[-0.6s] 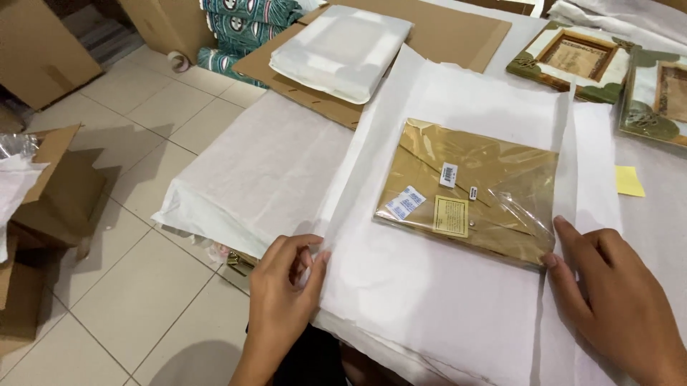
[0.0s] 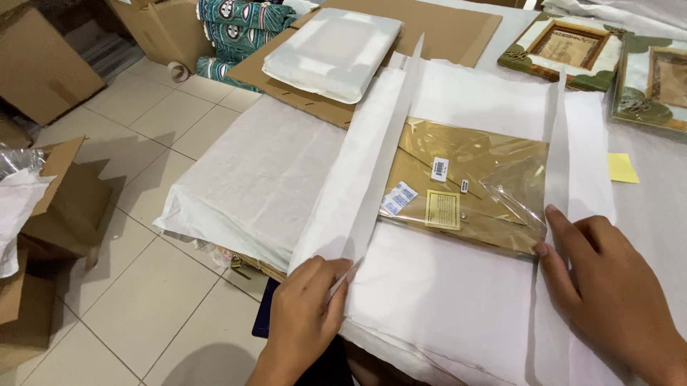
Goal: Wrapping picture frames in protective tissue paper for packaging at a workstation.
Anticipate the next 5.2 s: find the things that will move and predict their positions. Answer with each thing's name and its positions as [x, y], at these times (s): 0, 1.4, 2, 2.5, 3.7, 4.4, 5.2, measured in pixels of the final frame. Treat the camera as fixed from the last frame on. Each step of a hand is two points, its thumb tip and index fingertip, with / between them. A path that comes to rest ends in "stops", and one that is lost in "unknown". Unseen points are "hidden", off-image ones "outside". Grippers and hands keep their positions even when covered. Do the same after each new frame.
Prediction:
white tissue paper sheet: [451, 220] [457, 220] [465, 212] [472, 215] [463, 208] [467, 208] [475, 186]
left hand: [343, 275]/[347, 269] [352, 190]/[390, 183] [364, 201]/[391, 195] [362, 231]/[385, 218] [358, 233]/[385, 225] [366, 224]/[380, 222] [378, 166]/[346, 185]
right hand: [546, 251]/[551, 209] [545, 253]/[552, 210] [544, 257]/[547, 212] [576, 267]/[555, 252] [548, 354]/[543, 268] [568, 318]/[548, 288] [579, 244]/[577, 257]

